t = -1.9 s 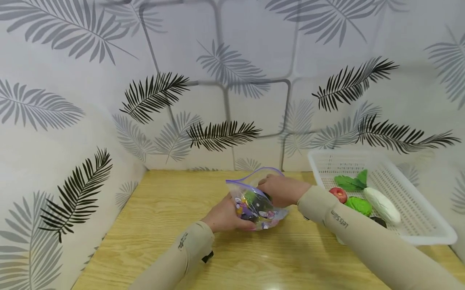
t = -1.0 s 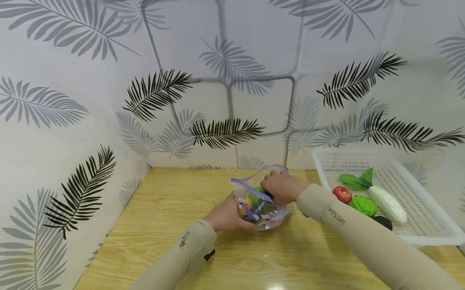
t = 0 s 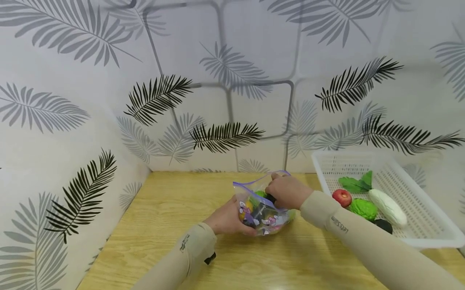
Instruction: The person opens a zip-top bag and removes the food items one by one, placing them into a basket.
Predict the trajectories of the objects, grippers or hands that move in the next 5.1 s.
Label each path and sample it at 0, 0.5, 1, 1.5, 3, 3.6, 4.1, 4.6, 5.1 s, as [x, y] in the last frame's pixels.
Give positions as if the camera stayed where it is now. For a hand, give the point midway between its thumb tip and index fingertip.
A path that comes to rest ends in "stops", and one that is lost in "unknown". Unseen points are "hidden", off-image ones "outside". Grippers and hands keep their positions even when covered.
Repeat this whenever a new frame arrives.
dark purple eggplant: [263, 206] [263, 207] [268, 206] [276, 206] [387, 196] [365, 200] stops
right hand: [272, 196] [272, 193] [273, 194] [275, 196] [370, 189] [361, 194] [286, 186] [259, 204] [249, 206]

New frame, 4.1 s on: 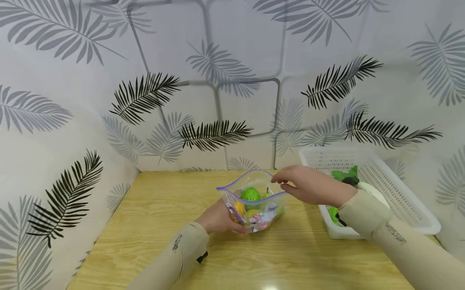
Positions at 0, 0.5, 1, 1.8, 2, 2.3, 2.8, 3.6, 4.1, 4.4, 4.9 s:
clear zip-top bag with purple seal: [254, 205] [250, 207] stops
yellow bell pepper: [239, 209] [239, 209] [238, 207] [236, 208] [236, 208] [235, 208] [237, 206] [272, 184] [339, 182] [344, 194] [330, 191]
right hand: [275, 182] [249, 201] [239, 203] [234, 200] [234, 202] [235, 201] [235, 197] [274, 176] [335, 177] [339, 188] [332, 193]

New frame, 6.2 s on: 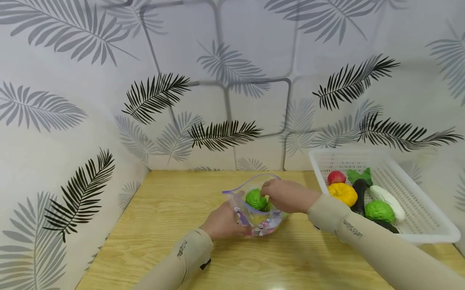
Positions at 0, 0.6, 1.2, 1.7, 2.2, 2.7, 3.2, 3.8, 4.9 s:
light green pear: hidden hidden [267, 209] [266, 206] [268, 194] [331, 181] [369, 204] [348, 204] [348, 205]
right hand: [265, 194] [270, 195] [269, 200] [268, 198] [268, 185] [327, 176] [362, 197] [353, 208] [262, 201]

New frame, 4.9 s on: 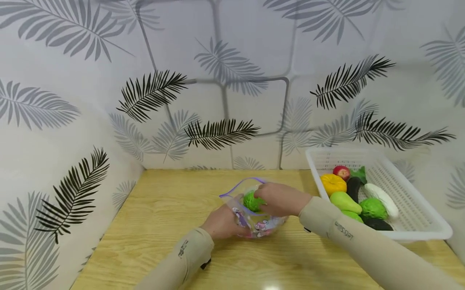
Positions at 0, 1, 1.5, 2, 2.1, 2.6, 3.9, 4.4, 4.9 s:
bumpy green chayote: [253, 201] [252, 200] [252, 200] [252, 201] [252, 201] [252, 202] [399, 215] [396, 219] [409, 223]
right hand: [259, 200] [252, 197] [251, 196] [251, 197] [251, 197] [251, 196] [387, 207] [372, 201] [295, 197]

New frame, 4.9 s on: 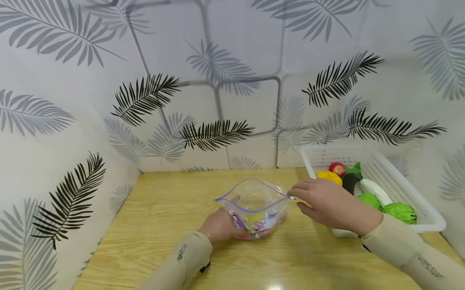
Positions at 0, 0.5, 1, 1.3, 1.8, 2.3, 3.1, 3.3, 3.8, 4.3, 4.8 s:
clear zip-top bag with purple seal: [256, 209] [250, 212] [251, 212] [251, 213] [253, 215] [254, 215] [256, 212] [257, 212] [256, 211] [258, 206] [255, 191]
brownish-yellow oval mango: [255, 221] [255, 221] [251, 218] [251, 219] [250, 222] [248, 211] [303, 179] [326, 177] [350, 182] [347, 185] [345, 184]
left hand: [245, 209] [246, 210] [246, 210] [247, 211] [247, 212] [249, 212] [246, 212] [247, 212] [246, 211] [246, 207] [238, 189]
right hand: [290, 195] [255, 201] [249, 214] [252, 216] [252, 219] [246, 205] [296, 177] [315, 175] [337, 174] [337, 175] [329, 175]

